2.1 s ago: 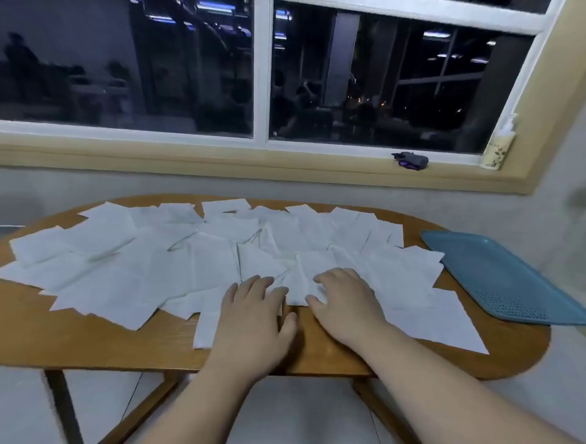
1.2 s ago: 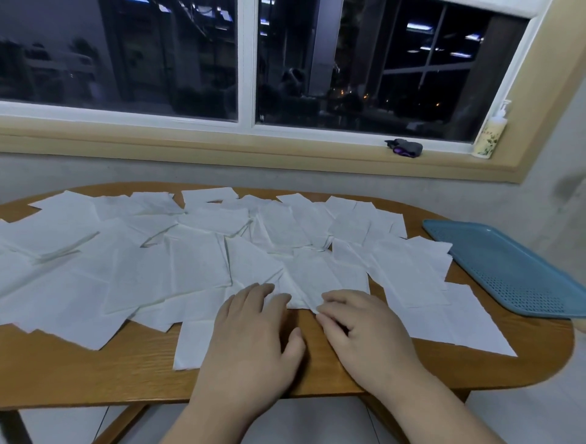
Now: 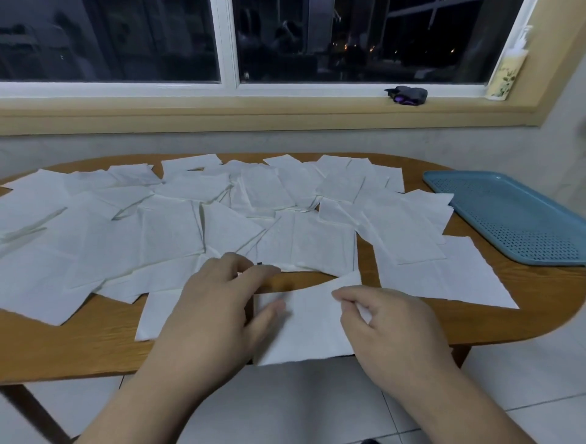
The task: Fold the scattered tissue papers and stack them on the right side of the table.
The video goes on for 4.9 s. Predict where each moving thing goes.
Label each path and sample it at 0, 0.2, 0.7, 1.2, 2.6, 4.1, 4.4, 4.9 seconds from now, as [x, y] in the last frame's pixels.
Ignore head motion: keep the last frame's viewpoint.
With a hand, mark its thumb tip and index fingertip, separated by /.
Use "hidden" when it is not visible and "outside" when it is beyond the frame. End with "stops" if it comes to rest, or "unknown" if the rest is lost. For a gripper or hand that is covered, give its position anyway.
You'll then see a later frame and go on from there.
white tissue paper: [309, 322] [316, 321] [314, 320] [330, 343] stops
white tissue paper: [302, 241] [302, 241] [302, 241] [290, 238] [310, 243] [307, 341] [310, 348] [303, 345]
left hand: [282, 306]/[281, 277] [293, 330]/[292, 320] [293, 334]/[289, 319] [292, 332]/[290, 314] [287, 282]/[293, 276] [241, 363]/[266, 340] [308, 434]/[298, 377] [274, 376]/[281, 376]
right hand: [344, 297]/[327, 286] [346, 294]/[332, 285] [344, 298]/[338, 300] [299, 254]/[301, 255] [319, 291]/[325, 262] [346, 377]/[352, 385] [347, 396]/[354, 404] [357, 328]/[345, 316]

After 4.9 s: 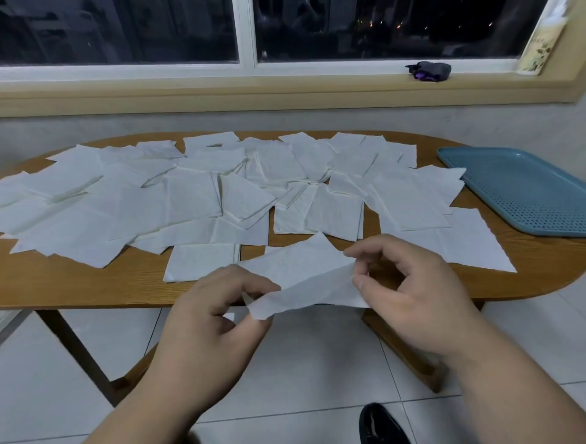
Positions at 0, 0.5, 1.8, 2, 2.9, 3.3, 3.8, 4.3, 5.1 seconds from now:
white tissue paper: [302, 277] [290, 270] [295, 271] [291, 271] [286, 245] [316, 277] [317, 269] [300, 266] [304, 296]
left hand: [277, 300]/[283, 303] [243, 273]/[260, 272] [269, 291]/[266, 277] [289, 338]/[275, 305] [236, 252]/[248, 247] [275, 245]/[269, 230] [277, 254]/[275, 245] [241, 270]/[256, 263] [254, 288]/[267, 285]
right hand: [354, 276]/[343, 262] [334, 265]/[321, 229] [323, 239]/[317, 231] [330, 271]/[324, 272] [336, 237]/[326, 235] [350, 239]/[343, 236] [347, 234]/[353, 198] [352, 267]/[349, 273] [337, 270]/[338, 260]

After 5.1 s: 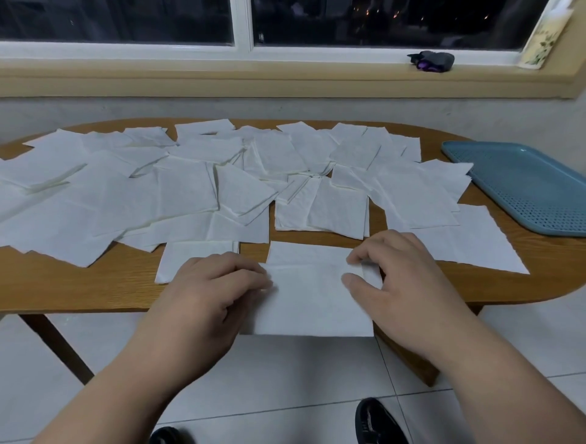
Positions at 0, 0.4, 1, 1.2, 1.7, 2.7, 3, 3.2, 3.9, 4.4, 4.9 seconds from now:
white tissue paper: [309, 299] [309, 299] [306, 299] [306, 299] [300, 299] [307, 298] [307, 299] [307, 300] [320, 257] [322, 266] [329, 267]
left hand: [256, 291]/[270, 287] [255, 287]/[265, 270] [255, 286]/[262, 266] [257, 283]/[262, 265] [258, 286]/[263, 268] [286, 350]/[284, 302] [273, 348]/[284, 301] [261, 328]/[277, 307] [281, 229]/[286, 205] [283, 251]/[284, 255] [310, 306]/[310, 290]
right hand: [345, 271]/[345, 260] [347, 261]/[348, 269] [344, 253]/[340, 268] [350, 255]/[344, 266] [319, 256]/[319, 266] [327, 266]/[331, 267] [322, 320]/[325, 297] [318, 349]/[321, 296] [360, 240]/[363, 207] [358, 255]/[348, 251] [358, 266]/[353, 274]

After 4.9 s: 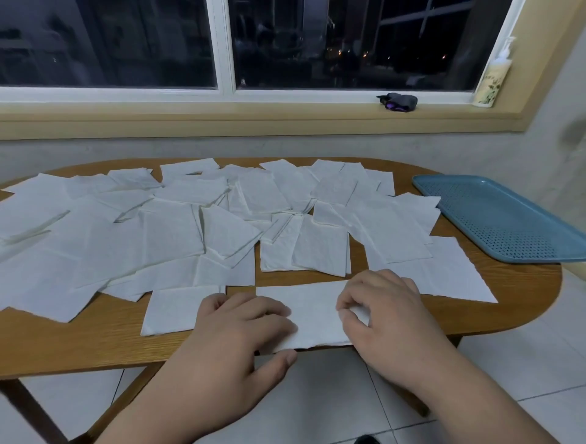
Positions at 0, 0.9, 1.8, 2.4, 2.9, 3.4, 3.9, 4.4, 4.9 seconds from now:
white tissue paper: [321, 245] [310, 236] [289, 240] [312, 306] [307, 303] [306, 314] [304, 318] [295, 323] [288, 333]
left hand: [297, 351]/[297, 334] [288, 349]/[295, 329] [286, 347]/[297, 327] [280, 317]/[284, 306] [272, 322]/[277, 282] [273, 311]/[289, 311] [272, 323]/[279, 315] [294, 374]/[290, 346] [286, 362]/[286, 343]
right hand: [342, 305]/[337, 314] [303, 256]/[302, 264] [318, 211]/[320, 217] [358, 260]/[362, 262] [346, 267]/[335, 262] [352, 280]/[334, 274] [345, 291]/[327, 277] [334, 303]/[314, 301] [307, 257]/[306, 250]

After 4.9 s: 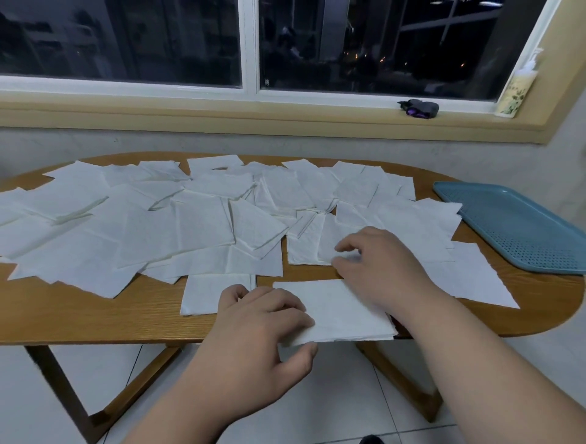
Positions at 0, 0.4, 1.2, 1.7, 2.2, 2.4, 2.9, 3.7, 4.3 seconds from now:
white tissue paper: [339, 234] [332, 234] [322, 237] [322, 271] [346, 299] [345, 299] [342, 308] [382, 310] [399, 318]
large white tissue paper: [462, 276] [462, 276] [462, 276] [462, 276] [462, 276] [462, 276] [462, 276] [462, 276] [483, 294]
left hand: [318, 348]/[316, 331] [315, 345]/[314, 331] [315, 341]/[315, 329] [312, 301]/[292, 236] [297, 299]/[314, 297] [294, 298]/[309, 299] [291, 310]/[299, 308] [330, 330]/[326, 330] [333, 332]/[323, 331]
right hand: [334, 252]/[332, 246] [334, 249]/[329, 261] [336, 227]/[332, 234] [372, 227]/[366, 232] [369, 266]/[372, 253] [360, 271]/[360, 272] [359, 286]/[353, 286] [372, 302]/[361, 294] [419, 315]/[422, 303]

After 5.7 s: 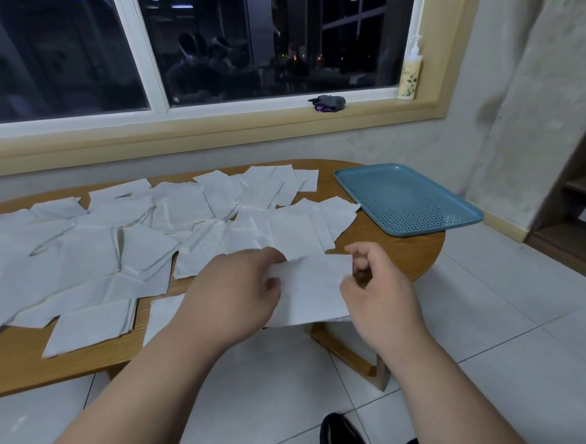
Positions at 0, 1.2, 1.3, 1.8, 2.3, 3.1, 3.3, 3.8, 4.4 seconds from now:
large white tissue paper: [309, 289] [279, 313] [242, 303] [164, 302] [170, 310] [179, 316] [178, 317] [227, 309] [357, 274]
left hand: [273, 270]/[284, 251] [247, 283]/[245, 280] [213, 278]/[201, 254] [143, 305]/[144, 262] [154, 313]/[165, 303] [165, 325]/[171, 320] [170, 338]/[178, 336] [216, 363]/[221, 334] [360, 323]/[353, 295]
right hand: [347, 276]/[343, 251] [323, 283]/[310, 285] [291, 272]/[280, 272] [225, 271]/[221, 278] [225, 282]/[209, 271] [231, 297]/[225, 290] [227, 308]/[221, 313] [274, 300]/[267, 304] [378, 270]/[378, 266]

